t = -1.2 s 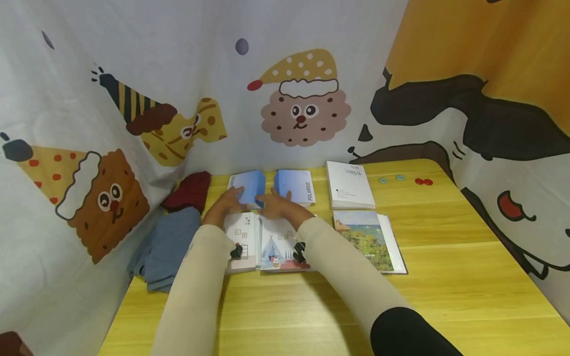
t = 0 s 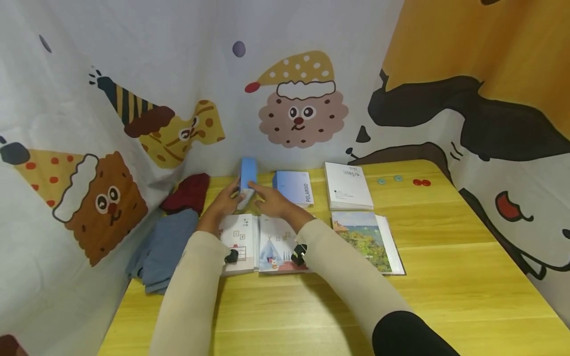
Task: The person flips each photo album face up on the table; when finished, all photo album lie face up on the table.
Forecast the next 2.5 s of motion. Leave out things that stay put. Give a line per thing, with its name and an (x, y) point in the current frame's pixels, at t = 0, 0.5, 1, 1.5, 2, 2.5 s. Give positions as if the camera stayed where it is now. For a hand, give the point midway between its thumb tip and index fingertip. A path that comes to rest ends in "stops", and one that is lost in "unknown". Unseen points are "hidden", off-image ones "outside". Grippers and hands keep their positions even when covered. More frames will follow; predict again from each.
small blue Polaroid photo album: (247, 182) (243, 180) (238, 184) (239, 188) (239, 192) hidden
left hand: (242, 184) (237, 184) (233, 181) (226, 185) (226, 190) unknown
right hand: (252, 191) (252, 191) (250, 198) (251, 202) (249, 204) unknown

